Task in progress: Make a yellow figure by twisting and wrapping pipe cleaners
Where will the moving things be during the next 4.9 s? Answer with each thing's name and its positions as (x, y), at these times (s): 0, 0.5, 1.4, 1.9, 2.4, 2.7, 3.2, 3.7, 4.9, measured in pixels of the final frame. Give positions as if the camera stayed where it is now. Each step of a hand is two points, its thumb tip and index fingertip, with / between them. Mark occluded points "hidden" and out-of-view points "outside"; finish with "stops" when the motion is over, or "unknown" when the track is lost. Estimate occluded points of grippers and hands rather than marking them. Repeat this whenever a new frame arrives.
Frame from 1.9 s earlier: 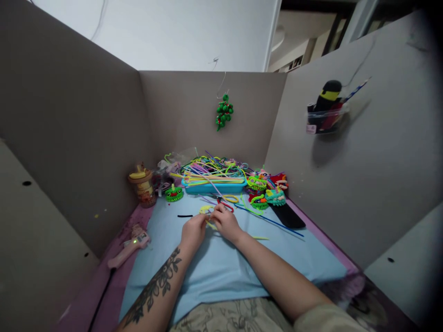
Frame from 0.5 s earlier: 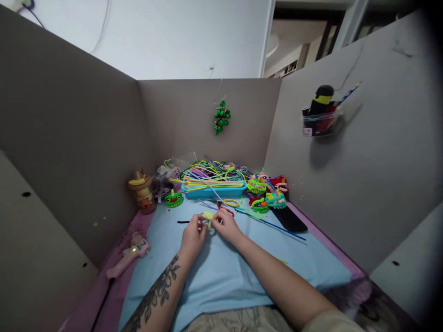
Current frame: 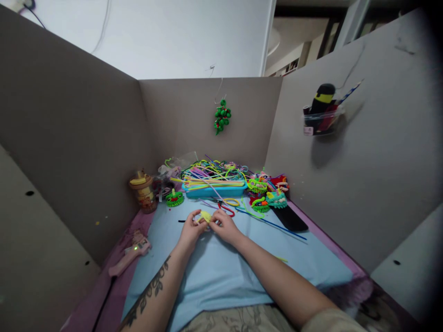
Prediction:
yellow pipe cleaner figure: (206, 217) (205, 217) (204, 215) (205, 215) (206, 219) (205, 218) (205, 219) (189, 209) (197, 212)
left hand: (210, 222)/(201, 212) (209, 222)/(201, 212) (208, 220)/(197, 212) (208, 221)/(199, 212) (202, 221)/(198, 212) (205, 224)/(200, 213) (208, 224)/(205, 216) (191, 212)/(186, 205) (199, 216)/(194, 210)
right hand: (211, 223)/(212, 226) (214, 222)/(214, 226) (211, 221)/(210, 223) (212, 220)/(211, 222) (213, 223)/(210, 225) (212, 224)/(210, 226) (212, 222)/(208, 224) (220, 220)/(219, 219) (220, 209)/(219, 209)

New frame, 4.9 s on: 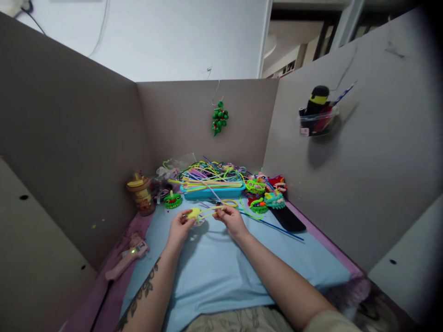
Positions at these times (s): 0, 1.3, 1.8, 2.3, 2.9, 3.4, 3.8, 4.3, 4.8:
yellow pipe cleaner figure: (195, 214) (202, 215) (203, 215) (200, 212) (206, 209) (212, 205) (236, 194) (222, 201) (203, 212)
left hand: (197, 218)/(192, 211) (204, 222)/(199, 213) (205, 221)/(198, 213) (204, 219)/(198, 208) (205, 224)/(197, 209) (201, 223)/(202, 225) (188, 217)/(189, 220) (194, 214)/(193, 213) (203, 219)/(199, 208)
right hand: (218, 210)/(216, 210) (207, 225)/(205, 217) (207, 224)/(208, 214) (212, 216)/(209, 215) (212, 215)/(212, 212) (217, 211)/(218, 208) (243, 196)/(244, 194) (231, 203)/(232, 200) (212, 220)/(212, 217)

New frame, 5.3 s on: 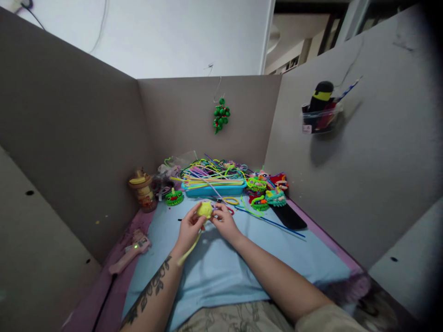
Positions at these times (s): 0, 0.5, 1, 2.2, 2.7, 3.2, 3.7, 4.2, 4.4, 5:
yellow pipe cleaner figure: (205, 210) (204, 210) (205, 211) (204, 210) (208, 209) (207, 213) (208, 215) (205, 221) (199, 217) (198, 216)
left hand: (207, 216)/(201, 202) (206, 216)/(200, 205) (209, 218)/(201, 205) (207, 216)/(200, 205) (207, 217)/(202, 206) (203, 217)/(204, 220) (206, 219)/(208, 220) (210, 223)/(208, 213) (204, 218)/(200, 211) (203, 217)/(199, 209)
right hand: (210, 218)/(210, 219) (208, 217)/(207, 216) (210, 215)/(210, 215) (210, 217)/(210, 219) (215, 214)/(214, 215) (214, 215)/(213, 217) (214, 215)/(211, 215) (215, 218)/(210, 219) (214, 226)/(206, 219) (209, 224)/(204, 226)

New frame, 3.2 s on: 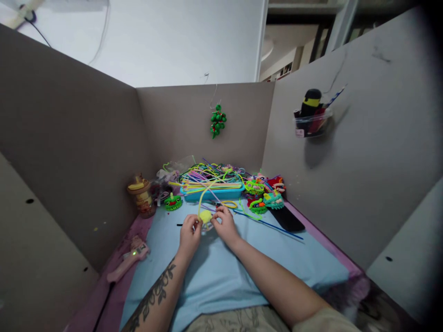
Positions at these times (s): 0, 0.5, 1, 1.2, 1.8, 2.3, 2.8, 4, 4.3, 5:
yellow pipe cleaner figure: (206, 218) (207, 219) (204, 226) (198, 222) (197, 221) (207, 229) (203, 225) (206, 226) (205, 228) (204, 231)
left hand: (202, 221)/(203, 225) (205, 223)/(207, 224) (209, 228)/(207, 217) (203, 222)/(199, 216) (202, 221)/(198, 214) (210, 236)/(212, 231) (204, 225)/(199, 214) (204, 222)/(204, 221) (200, 218)/(202, 221) (200, 221)/(202, 222)
right hand: (213, 219)/(212, 221) (213, 220)/(209, 220) (213, 223)/(209, 224) (213, 230)/(204, 224) (208, 229)/(203, 231) (211, 216)/(210, 219) (210, 225)/(209, 225) (212, 225)/(209, 227) (211, 228)/(208, 229) (209, 228)/(206, 226)

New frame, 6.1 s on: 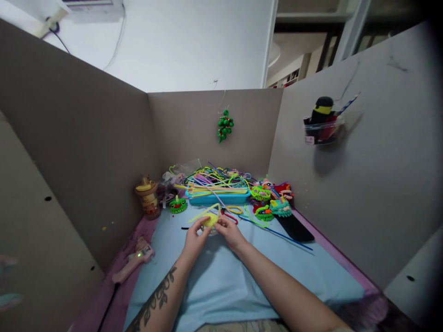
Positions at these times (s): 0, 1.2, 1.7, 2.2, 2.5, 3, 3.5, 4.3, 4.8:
yellow pipe cleaner figure: (211, 221) (210, 228) (204, 224) (209, 225) (207, 224) (209, 223) (212, 218) (240, 200) (226, 207)
left hand: (211, 227)/(210, 219) (215, 235)/(210, 225) (208, 231)/(204, 222) (211, 234)/(209, 221) (209, 230)/(206, 223) (209, 230)/(206, 223) (204, 225)/(202, 220) (197, 224)/(200, 227) (157, 218)/(176, 209)
right hand: (214, 225)/(215, 226) (234, 213)/(226, 210) (230, 214)/(229, 212) (228, 215)/(231, 215) (229, 214)/(233, 213) (218, 223)/(223, 224) (216, 223)/(219, 224) (243, 205)/(245, 201) (233, 213)/(233, 208)

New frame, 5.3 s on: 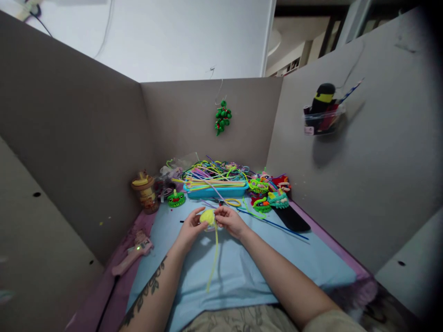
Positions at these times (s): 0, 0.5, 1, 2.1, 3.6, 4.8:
yellow pipe cleaner figure: (208, 218) (197, 212) (198, 213) (206, 220) (206, 223) (208, 216)
left hand: (209, 223)/(206, 209) (201, 217)/(195, 205) (203, 217)/(195, 206) (212, 225)/(205, 208) (211, 227)/(206, 211) (208, 221)/(201, 209)
right hand: (215, 218)/(215, 214) (213, 226)/(207, 219) (211, 224)/(209, 219) (214, 223)/(213, 223) (212, 225)/(214, 227) (217, 213)/(218, 216)

